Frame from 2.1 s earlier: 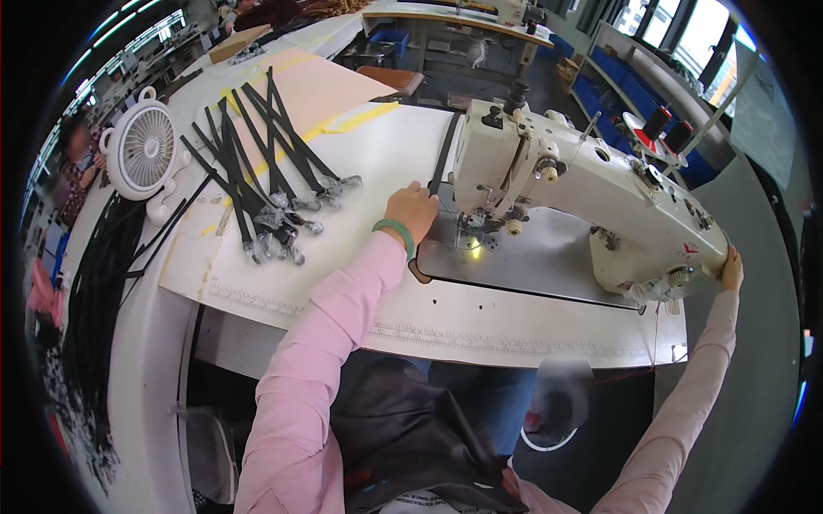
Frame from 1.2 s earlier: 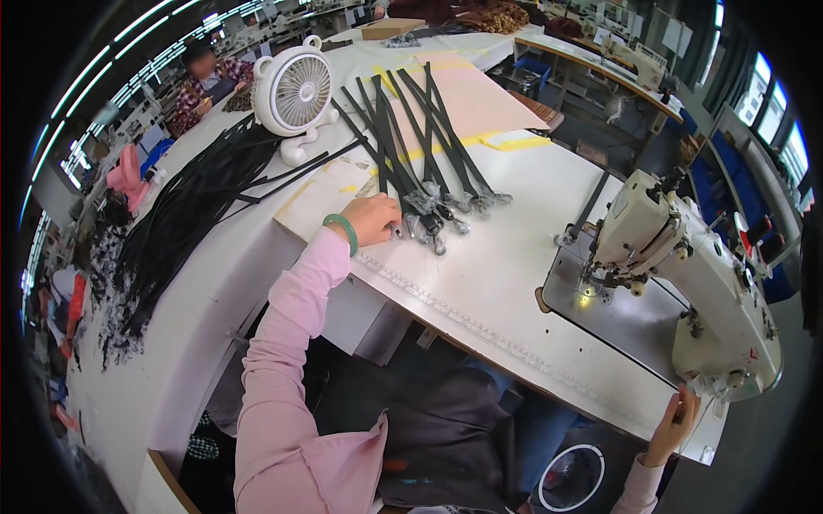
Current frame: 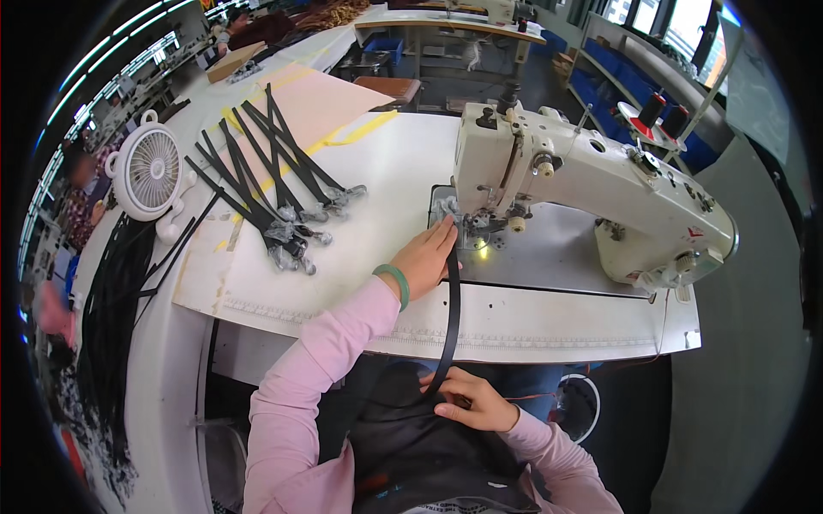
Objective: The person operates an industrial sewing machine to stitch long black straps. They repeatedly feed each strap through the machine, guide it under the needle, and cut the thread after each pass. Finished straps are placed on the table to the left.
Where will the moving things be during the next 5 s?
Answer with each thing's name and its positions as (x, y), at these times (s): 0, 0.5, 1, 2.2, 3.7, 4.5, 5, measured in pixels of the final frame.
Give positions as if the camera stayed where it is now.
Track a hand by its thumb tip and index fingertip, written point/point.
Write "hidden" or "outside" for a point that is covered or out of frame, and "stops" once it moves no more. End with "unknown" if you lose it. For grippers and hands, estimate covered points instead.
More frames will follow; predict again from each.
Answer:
black strap with metal clasp: (453, 321) (444, 307) (452, 310) (456, 311) (457, 310) (454, 309) (448, 309)
left hand: (446, 264)/(451, 230) (459, 264)/(459, 246) (458, 259)/(465, 243) (457, 261)/(466, 244) (452, 258)/(465, 247) (459, 256)/(468, 244) (447, 258)/(452, 244)
right hand: (445, 399)/(435, 386) (731, 259)/(730, 254) (731, 211)/(732, 216) (731, 256)/(723, 252) (727, 258)/(723, 255) (745, 224)/(741, 227) (728, 229)/(722, 234)

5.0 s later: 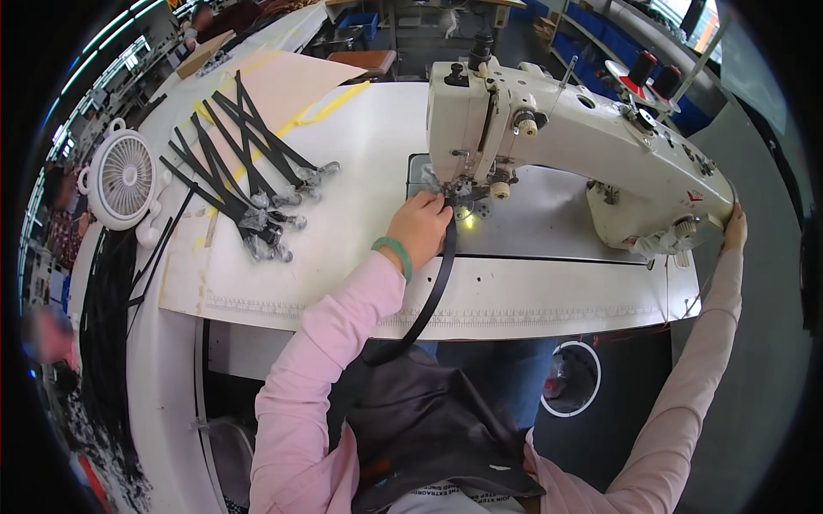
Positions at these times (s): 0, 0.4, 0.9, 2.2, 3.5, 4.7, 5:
black strap with metal clasp: (428, 179) (428, 179) (428, 179) hidden (417, 148) (101, 253) (109, 296)
black strap with metal clasp: (440, 283) (446, 283) (451, 284) (461, 284) (460, 297) (465, 271) (469, 287)
metal thread snips: hidden hidden hidden (478, 313) (454, 191) (482, 295) (483, 296)
left hand: (438, 228)/(443, 213) (444, 227)/(449, 220) (449, 223)/(452, 216) (427, 219)/(446, 210) (416, 230)/(425, 194) (78, 367)/(79, 342) (97, 383)/(103, 371)
right hand: (737, 201)/(730, 206) (744, 203)/(741, 202) (735, 235)/(727, 229) (466, 308)/(461, 288) (453, 211)/(455, 201) (472, 285)/(462, 274) (479, 287)/(465, 273)

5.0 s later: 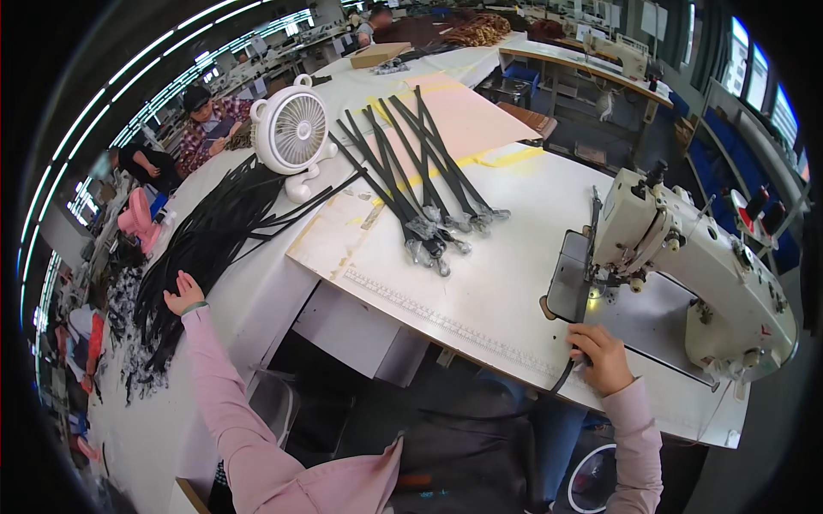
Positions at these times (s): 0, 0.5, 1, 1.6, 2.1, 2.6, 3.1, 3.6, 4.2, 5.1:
black strap with metal clasp: (572, 353) (565, 363) (560, 365) (551, 378) (553, 372) (565, 348) (573, 324) (580, 305) (580, 294) (583, 270)
metal thread snips: (580, 364) (573, 364) (570, 370) (563, 367) (565, 365) (571, 368) (572, 369) (573, 369) (593, 379) (640, 387)
left hand: (163, 288)/(174, 281) (544, 319)/(559, 311) (568, 312)/(579, 296) (561, 320)/(576, 296) (563, 322)/(579, 296) (566, 323)/(580, 297) (565, 324)/(582, 297) (565, 328)/(583, 297) (569, 312)/(575, 299) (578, 264)/(584, 259)
right hand: (578, 355)/(575, 340) (569, 359)/(569, 345) (565, 364)/(568, 352) (560, 364)/(561, 350) (561, 362)/(563, 348) (564, 362)/(568, 349) (565, 362)/(568, 349) (569, 364)/(568, 349) (585, 368)/(593, 355) (637, 369)/(643, 359)

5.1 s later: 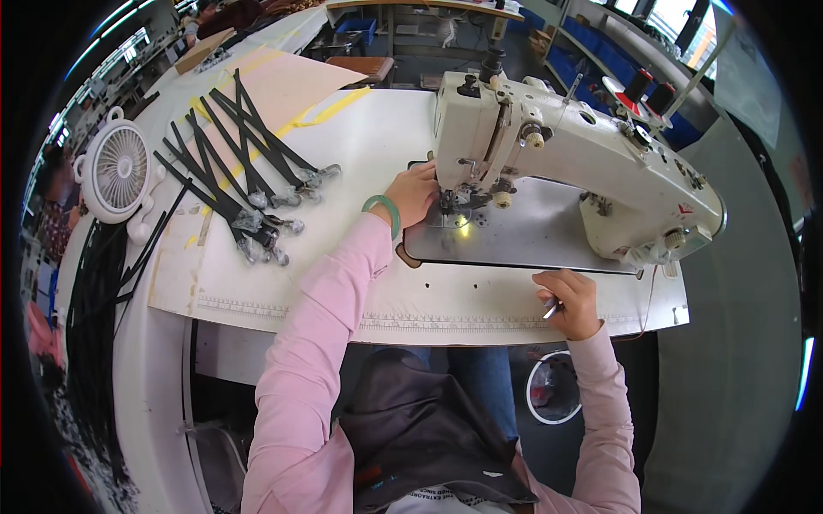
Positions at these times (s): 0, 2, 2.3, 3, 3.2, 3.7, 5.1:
black strap with metal clasp: (445, 200) (365, 156) (371, 149) (364, 150) (361, 150) (360, 168) (453, 342)
left hand: (437, 196)/(442, 188) (445, 210)/(441, 208) (451, 210)/(445, 209) (436, 210)/(436, 204) (434, 209)/(434, 204) (379, 199)/(384, 191) (451, 279)/(441, 238)

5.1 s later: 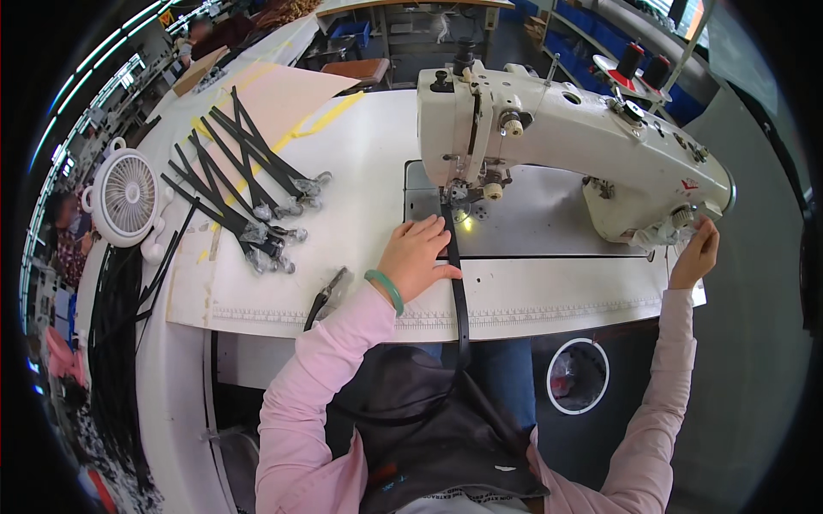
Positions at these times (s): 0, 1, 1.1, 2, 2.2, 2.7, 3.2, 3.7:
black strap with metal clasp: (462, 337) (467, 343) (464, 345) (463, 325) (460, 326) (459, 319) (457, 308) (453, 291)
metal thread snips: hidden (480, 324) (479, 325) (475, 303) (476, 309) (474, 311) (471, 312) (466, 312)
left hand: (457, 274)/(444, 235) (454, 274)/(454, 236) (453, 276)/(452, 238) (447, 253)/(447, 233) (446, 256)/(447, 234) (442, 259)/(446, 249) stops
right hand: (706, 224)/(698, 217) (473, 315)/(460, 306) (474, 317)/(459, 308) (471, 300)/(457, 288) (469, 305)/(458, 291) stops

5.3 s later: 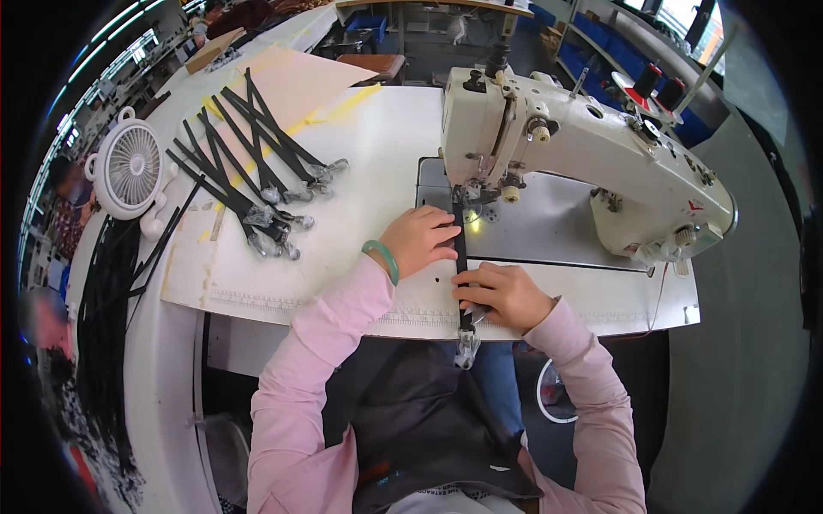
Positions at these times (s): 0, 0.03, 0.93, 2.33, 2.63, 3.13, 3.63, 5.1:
black strap with metal clasp: (462, 263) (462, 262) (460, 234) (458, 207) (450, 203) (459, 202) (458, 200) (466, 196)
metal thread snips: (480, 312) (479, 312) (492, 295) hidden hidden hidden hidden hidden
left hand: (450, 257)/(454, 230) (450, 256)/(454, 230) (450, 251)/(455, 233) (449, 232)/(460, 219) (441, 230)/(450, 219) (453, 225)/(457, 218) stops
right hand: (471, 308)/(463, 296) (470, 306)/(463, 294) (495, 294)/(472, 272) (727, 236)/(718, 232) (729, 212)/(723, 211) (738, 229)/(733, 228) (732, 228)/(725, 226) (739, 218)/(735, 219)

